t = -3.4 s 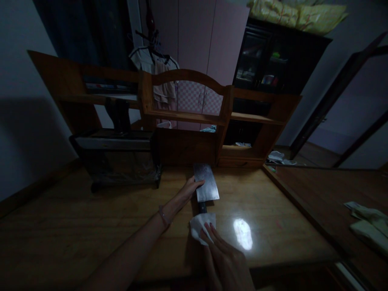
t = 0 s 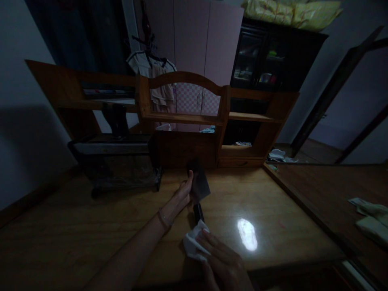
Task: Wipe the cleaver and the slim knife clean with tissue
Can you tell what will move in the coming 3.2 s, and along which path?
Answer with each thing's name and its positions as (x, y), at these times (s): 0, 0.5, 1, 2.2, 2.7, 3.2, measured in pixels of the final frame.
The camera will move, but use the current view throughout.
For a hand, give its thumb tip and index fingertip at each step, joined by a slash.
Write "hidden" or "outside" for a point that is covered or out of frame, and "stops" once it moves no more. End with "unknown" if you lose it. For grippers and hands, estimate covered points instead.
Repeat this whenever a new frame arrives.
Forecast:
steel cleaver with black handle: (199, 190) (194, 190) (189, 189) (190, 203) (188, 195) (188, 199)
white tissue: (196, 242) (208, 226) (190, 212) (217, 222) (190, 240) (227, 237)
right hand: (207, 261)/(191, 245) (223, 250)/(211, 228) (193, 233)/(186, 214) (228, 250)/(219, 229) (200, 263)/(188, 243) (235, 261)/(234, 240)

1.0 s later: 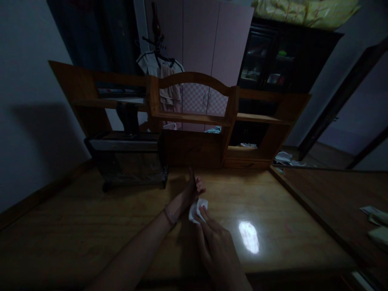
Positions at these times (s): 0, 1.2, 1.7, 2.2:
steel cleaver with black handle: (196, 188) (196, 202) (194, 194) (195, 198)
white tissue: (198, 210) (225, 222) (198, 237) (235, 237)
right hand: (201, 231)/(194, 213) (236, 250)/(228, 228) (208, 261)/(197, 240) (243, 261)/(242, 241)

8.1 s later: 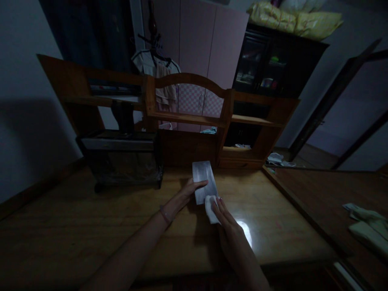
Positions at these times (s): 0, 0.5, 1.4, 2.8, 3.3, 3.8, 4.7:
white tissue: (212, 209) (220, 235) (214, 203) (217, 210) (238, 212) (219, 209) (241, 229)
right hand: (226, 226)/(215, 202) (235, 257)/(221, 229) (222, 218)/(215, 199) (226, 228)/(218, 207) (241, 225)/(238, 206) (225, 226)/(221, 206) (246, 238)/(241, 223)

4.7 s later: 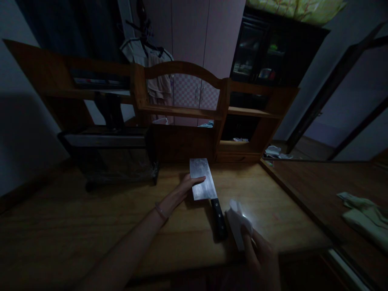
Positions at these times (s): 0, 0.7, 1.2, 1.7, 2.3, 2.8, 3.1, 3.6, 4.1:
white tissue: (238, 224) (216, 204) (220, 226) (219, 221) (219, 215) (244, 226) (228, 215) (219, 216) (237, 220)
right hand: (243, 233)/(238, 218) (223, 221)/(215, 204) (234, 249)/(222, 225) unknown

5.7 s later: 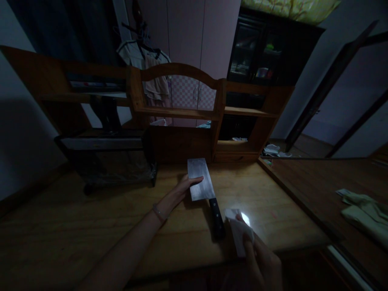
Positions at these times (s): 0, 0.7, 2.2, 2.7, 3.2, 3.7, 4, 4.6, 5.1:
steel cleaver with black handle: (202, 187) (198, 181) hidden (241, 156) (55, 36) (80, 80) (83, 81) (90, 87) (95, 100)
white tissue: (239, 230) (213, 208) hidden hidden (271, 216) (250, 196) (250, 196) stops
left hand: (203, 178)/(203, 175) (200, 173)/(201, 174) (257, 199)/(259, 192) (246, 169)/(245, 155) outside (38, 26)/(29, 25) (54, 36)/(47, 36) (104, 92)/(82, 79) (105, 111)/(89, 108)
right hand: (245, 243)/(241, 221) (222, 225)/(216, 207) unknown

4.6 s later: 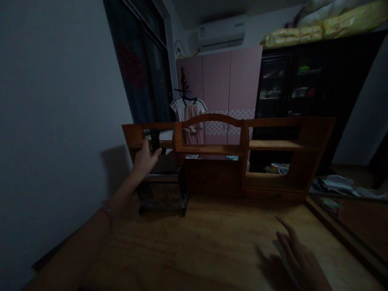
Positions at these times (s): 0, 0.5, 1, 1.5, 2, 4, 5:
steel cleaver with black handle: (156, 148) (157, 155) (159, 162) stops
white tissue: (283, 255) (282, 255) (279, 254) (280, 256) (281, 258) (297, 284) (234, 219)
slim knife with black handle: hidden hidden hidden hidden hidden (277, 241) (230, 207)
left hand: (162, 150)/(153, 144) (161, 161)/(153, 160) (160, 168)/(152, 168) (155, 155)/(154, 152) unknown
right hand: (280, 238)/(278, 219) (279, 239)/(278, 221) (278, 242)/(275, 223) (280, 244)/(276, 225) (281, 244)/(277, 225) (279, 233)/(269, 233) (239, 210)/(234, 209)

